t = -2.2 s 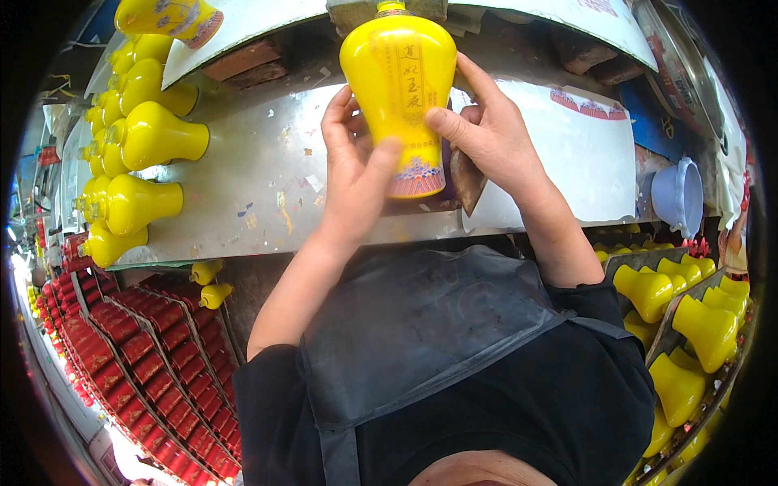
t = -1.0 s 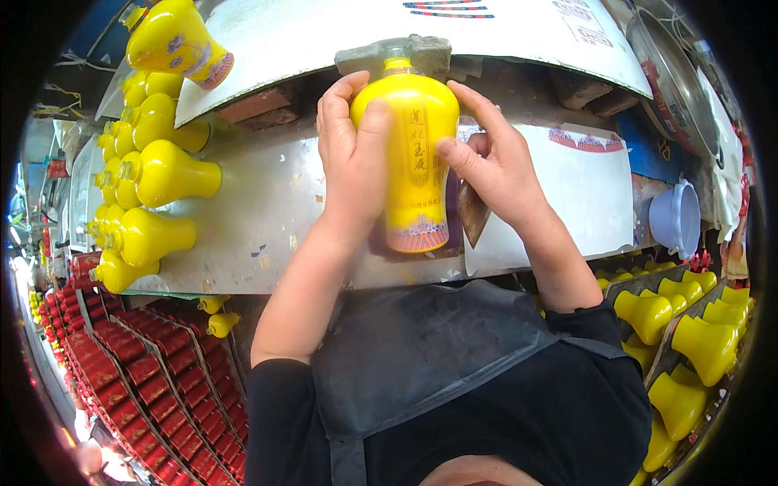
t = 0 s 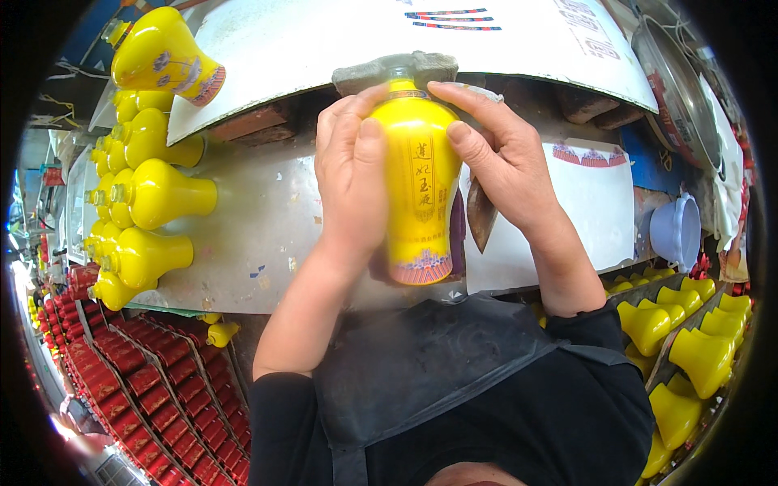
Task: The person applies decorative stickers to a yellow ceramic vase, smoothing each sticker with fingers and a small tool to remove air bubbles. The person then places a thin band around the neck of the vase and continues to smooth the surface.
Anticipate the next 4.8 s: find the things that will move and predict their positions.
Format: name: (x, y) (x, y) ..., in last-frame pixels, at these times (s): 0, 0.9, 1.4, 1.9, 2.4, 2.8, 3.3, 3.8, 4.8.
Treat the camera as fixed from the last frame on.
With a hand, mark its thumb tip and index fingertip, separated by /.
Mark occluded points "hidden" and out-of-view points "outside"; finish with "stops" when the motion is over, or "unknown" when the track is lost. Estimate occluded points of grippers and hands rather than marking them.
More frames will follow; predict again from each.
yellow ceramic vase with calligraphy decal: (416, 182) (417, 183) (416, 183) (417, 183) (416, 180) (416, 181) (414, 182) (420, 214) (437, 294)
flat brown scraper tool: (480, 213) (478, 212) (479, 212) (481, 211) (489, 190) (494, 193) (498, 190) (510, 256) (519, 332)
left hand: (362, 121)/(379, 92) (396, 126)/(392, 99) (396, 129)/(389, 105) (396, 129)/(390, 106) (396, 128)/(389, 105) (375, 126)/(369, 93) (382, 127)/(370, 89) (392, 203)/(360, 100) (397, 285)/(411, 238)
right hand: (447, 135)/(436, 93) (428, 138)/(423, 96) (427, 144)/(419, 97) (435, 131)/(423, 86) (444, 101)/(421, 91) (450, 90)/(425, 85) (458, 91)/(432, 89) (471, 177)/(463, 131) (474, 294)/(453, 188)

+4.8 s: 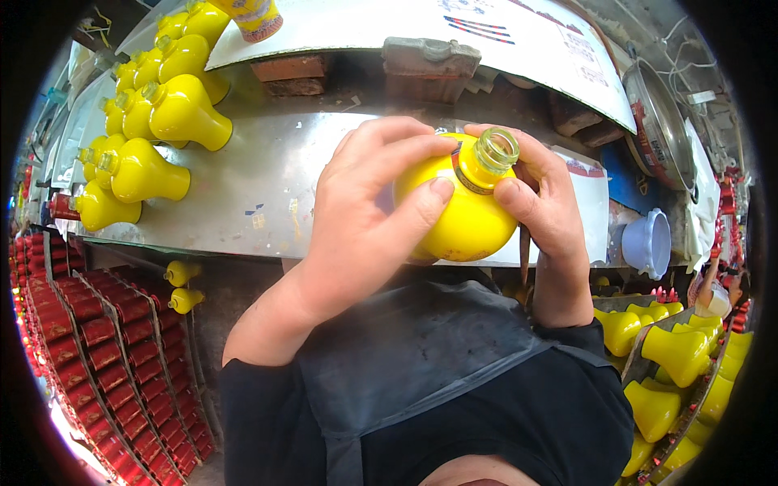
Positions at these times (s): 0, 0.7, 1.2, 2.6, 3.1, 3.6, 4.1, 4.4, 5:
yellow ceramic vase with calligraphy decal: (456, 204) (460, 209) (463, 209) (425, 202) (315, 195) (303, 194) stops
flat brown scraper tool: (524, 249) (521, 264) (525, 261) (510, 256) (393, 250) (370, 249) (379, 250) (384, 251) (365, 257)
left hand: (426, 185)/(442, 149) (455, 175)/(454, 163) (466, 161)/(469, 155) (431, 154)/(415, 92) (300, 169)/(288, 145) (296, 196)/(290, 153) (302, 191)/(285, 150) stops
right hand: (496, 185)/(469, 135) (513, 211)/(478, 144) (519, 208)/(480, 144) (461, 175)/(436, 131) (343, 197)/(338, 160) (329, 200)/(332, 183) (338, 188)/(335, 183) (350, 197)/(335, 173) (323, 204)/(329, 184)

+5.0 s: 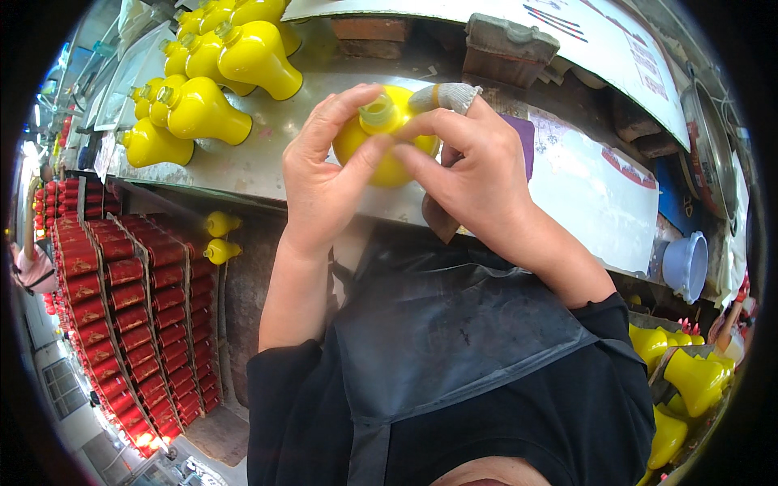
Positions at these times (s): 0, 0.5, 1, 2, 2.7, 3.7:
flat brown scraper tool: (440, 213) (446, 207) (434, 210) (438, 219) (445, 209) (459, 192)
left hand: (385, 140)/(372, 92) (380, 138)/(375, 95) (382, 140)/(374, 95) (383, 140)/(378, 95) (381, 143)/(377, 98) (389, 125)/(370, 100)
right hand: (405, 153)/(414, 135) (415, 145)/(421, 123) (407, 152)/(410, 124) (408, 161)/(410, 135) (418, 149)/(427, 134) (409, 132)/(407, 96)

